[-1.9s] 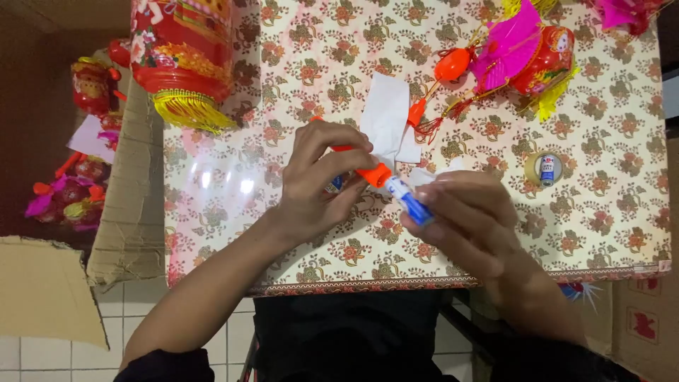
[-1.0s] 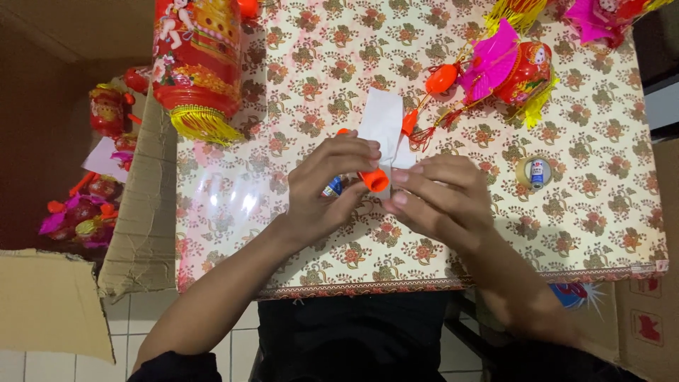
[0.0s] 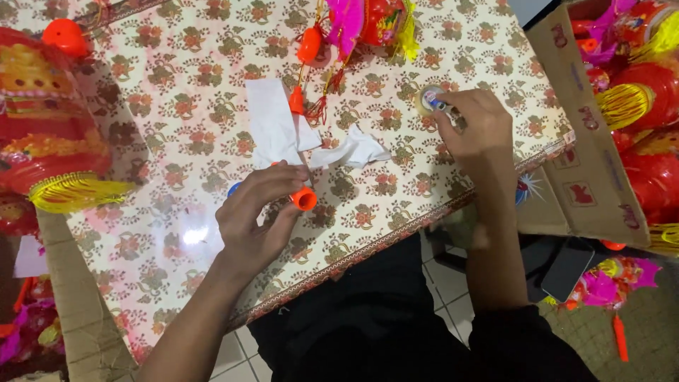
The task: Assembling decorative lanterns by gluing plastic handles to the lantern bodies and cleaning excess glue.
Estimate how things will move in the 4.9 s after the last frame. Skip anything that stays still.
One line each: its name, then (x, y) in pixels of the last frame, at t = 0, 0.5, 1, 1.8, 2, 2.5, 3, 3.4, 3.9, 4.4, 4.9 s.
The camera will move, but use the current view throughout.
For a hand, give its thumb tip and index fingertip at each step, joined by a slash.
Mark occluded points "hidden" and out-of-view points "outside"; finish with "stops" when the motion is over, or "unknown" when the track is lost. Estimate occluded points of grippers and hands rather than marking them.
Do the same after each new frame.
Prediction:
orange plastic handle tube: (298, 192) (299, 193) (281, 185) (209, 178) (193, 170) (232, 149) (242, 149) (242, 155) (253, 155) (243, 161) (237, 158)
blue and white battery: (438, 104) (365, 197) (293, 188) (219, 153) (206, 140) (247, 127) (260, 136) (268, 138) hidden hidden hidden
small red lantern with pink roof: (367, 19) (367, 19) (367, 19) (367, 19) (367, 19) (359, 16) (353, 30) (349, 38) (350, 45) stops
orange plastic handle cap: (296, 101) (296, 101) (296, 101) (296, 101) (296, 101) (299, 71) (286, 112) (284, 130) (280, 141) (280, 137) (281, 131)
left hand: (308, 201)/(303, 186) (310, 200)/(307, 184) (294, 189)/(284, 173) (233, 173)/(209, 153) (210, 162)/(192, 138) (236, 147)/(230, 123) (248, 151)/(242, 125) (259, 156)/(250, 135) (267, 163)/(260, 145) (271, 170)/(245, 149) (262, 163)/(235, 134)
right hand: (437, 112)/(438, 101) (378, 203)/(385, 190) (300, 194)/(315, 183) (312, 51)/(311, 54) (312, 97)/(279, 89) (299, 81)/(293, 58) (289, 122)/(284, 103) (283, 141)/(273, 122) (283, 147)/(270, 132) (277, 143)/(271, 134) (280, 135)/(272, 122)

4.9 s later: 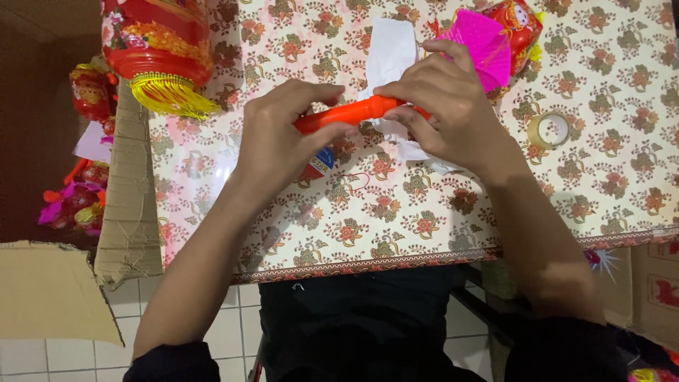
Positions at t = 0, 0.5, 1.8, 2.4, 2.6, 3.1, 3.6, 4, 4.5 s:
orange plastic handle tube: (333, 117) (328, 113) (345, 104) (350, 109) (343, 108) (347, 109) (343, 100) (315, 87) (316, 67)
small red lantern with pink roof: (494, 40) (494, 42) (496, 41) (494, 44) (496, 49) (502, 50) (506, 46) (484, 48) (461, 48)
orange plastic handle cap: (384, 105) (387, 105) (405, 99) (401, 100) (396, 100) (395, 94) (386, 89) (351, 62) (332, 42)
long white tissue: (390, 66) (390, 66) (390, 66) (390, 66) (390, 66) (390, 66) (390, 66) (371, 67) (361, 114)
small crumpled white tissue: (429, 158) (429, 158) hidden hidden hidden hidden hidden (423, 146) (444, 157)
left hand: (355, 131)/(342, 92) (353, 118)/(339, 80) (334, 107)/(336, 82) (337, 108)/(347, 86) (348, 116)/(342, 99) (367, 125)/(344, 86) (349, 105)/(342, 87) (328, 97)/(312, 77) (307, 78)/(321, 63)
right hand: (384, 109)/(381, 93) (385, 116)/(385, 93) (411, 111)/(409, 87) (405, 108)/(404, 87) (398, 111)/(399, 88) (393, 103)/(391, 81) (382, 102)/(395, 65) (367, 130)/(374, 93) (510, 49)/(484, 30)

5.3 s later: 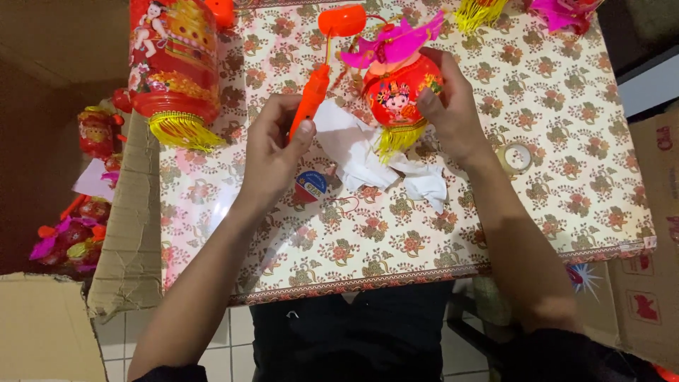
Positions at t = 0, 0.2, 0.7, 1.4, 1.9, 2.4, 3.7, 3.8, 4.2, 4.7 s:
orange plastic handle tube: (306, 111) (299, 107) (300, 106) (302, 105) (301, 104) (302, 104) (323, 134) (335, 143) (341, 147) (345, 146)
small red lantern with pink roof: (401, 83) (399, 85) (399, 84) (399, 86) (397, 86) (397, 86) (411, 77) (424, 76) stops
orange plastic handle cap: (319, 77) (307, 76) (309, 70) (312, 72) (310, 70) (311, 70) (351, 130) (365, 140) (369, 145) (382, 143)
left hand: (311, 120)/(312, 106) (298, 110)/(310, 95) (298, 112)/(307, 85) (300, 111)/(308, 84) (299, 110)/(305, 83) (300, 111)/(309, 86) (333, 136)/(334, 124) (342, 143)/(341, 130) (345, 146)/(340, 138) (350, 152)/(340, 139)
right hand: (422, 92)/(408, 60) (420, 98)/(409, 53) (420, 94)/(413, 55) (418, 97)/(413, 55) (415, 100)/(412, 56) (414, 100)/(410, 58) (404, 101)/(410, 108) (362, 150)/(369, 114) (352, 159)/(362, 139) (374, 151)/(377, 138)

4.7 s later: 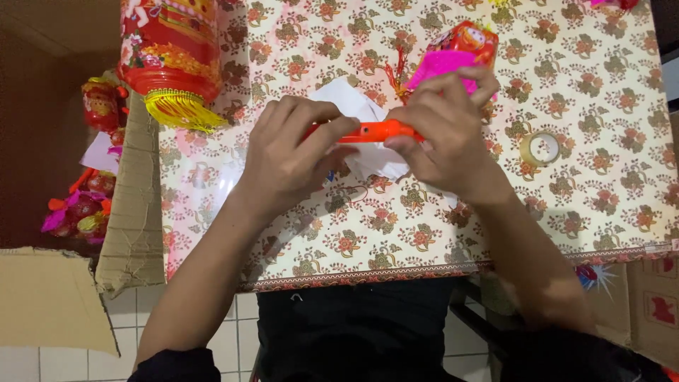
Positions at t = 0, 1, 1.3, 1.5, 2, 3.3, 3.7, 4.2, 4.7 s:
orange plastic handle tube: (355, 133) (352, 138) (347, 140) (344, 139) (342, 144) (343, 145) (342, 147) (346, 123) (338, 129)
blue and white battery: hidden hidden hidden hidden hidden hidden hidden (374, 117) (359, 135)
small red lantern with pink roof: (458, 62) (458, 62) (458, 62) (458, 62) (458, 62) (458, 62) (458, 62) (461, 50) (471, 57)
orange plastic handle cap: (397, 131) (396, 131) (399, 132) (397, 134) (395, 139) (394, 136) (392, 136) (394, 125) (379, 130)
left hand: (361, 140)/(351, 125) (348, 144)/(339, 133) (361, 162)/(338, 131) (356, 154)/(337, 127) (337, 143)/(337, 123) (348, 151)/(350, 117) (354, 166)/(352, 130) (338, 128)/(349, 122) (337, 136)/(344, 114)
right hand: (387, 140)/(390, 124) (379, 150)/(386, 123) (384, 150)/(391, 121) (380, 152)/(388, 121) (376, 152)/(386, 128) (378, 151)/(382, 120) (375, 153)/(381, 122) (382, 126)/(390, 115) (369, 135)/(374, 116)

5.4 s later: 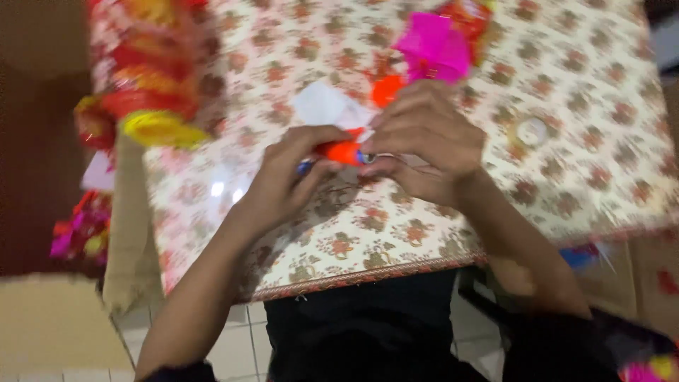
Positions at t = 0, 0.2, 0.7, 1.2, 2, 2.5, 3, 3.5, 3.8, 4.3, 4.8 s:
orange plastic handle tube: (339, 152) (338, 147) (366, 177) (375, 180) (411, 188) (370, 137) (314, 143) (288, 162) (297, 133) (296, 127) (298, 132)
blue and white battery: hidden hidden hidden hidden hidden (509, 156) (487, 150) stops
blue and white battery: (365, 158) (468, 136) (531, 137) (489, 140) stops
left hand: (338, 163)/(346, 137) (333, 154)/(336, 133) (364, 185)/(369, 162) (373, 192)/(381, 165) (398, 172)/(397, 179) (377, 153)/(365, 124) (327, 156)/(305, 131) (284, 161)/(281, 141) (289, 131)/(289, 123) (305, 142)/(298, 117) (303, 142)/(301, 119)
right hand: (358, 175)/(366, 148) (509, 141)/(507, 149) (525, 145)/(540, 134) (477, 162)/(484, 156) (417, 206)/(409, 176) (510, 162)/(521, 150) (491, 162)/(498, 146) (377, 141)/(370, 126) (350, 140)/(343, 128) (371, 102)/(372, 92) (356, 152)/(352, 139)

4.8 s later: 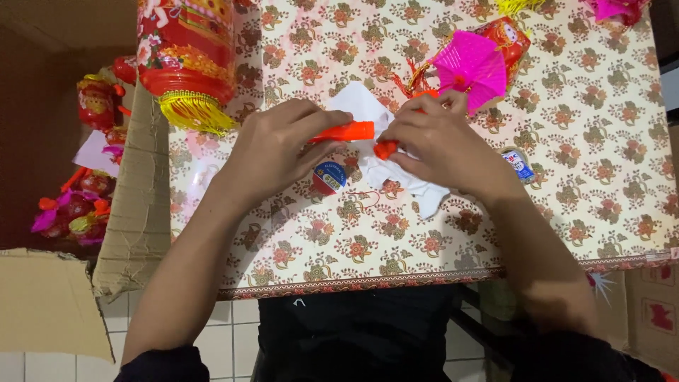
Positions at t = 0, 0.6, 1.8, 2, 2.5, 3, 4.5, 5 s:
orange plastic handle tube: (339, 132) (348, 137) (351, 144) (347, 138) (351, 137) (349, 129) (344, 125) (343, 120)
orange plastic handle cap: (385, 150) (392, 132) (385, 141) (388, 136) (395, 130) (401, 130) (403, 130) (411, 127)
left hand: (342, 142)/(345, 120) (355, 150)/(355, 130) (345, 137)/(332, 160) (347, 131)/(343, 137) (349, 133)/(349, 127) (351, 139)/(348, 107) (291, 98)/(309, 71) (330, 123)/(326, 81)
right hand: (387, 159)/(383, 145) (387, 144)/(389, 124) (384, 148)/(382, 134) (383, 147)/(383, 129) (389, 139)/(390, 124) (391, 144)/(395, 124) (395, 139)/(401, 119) (397, 139)/(407, 115)

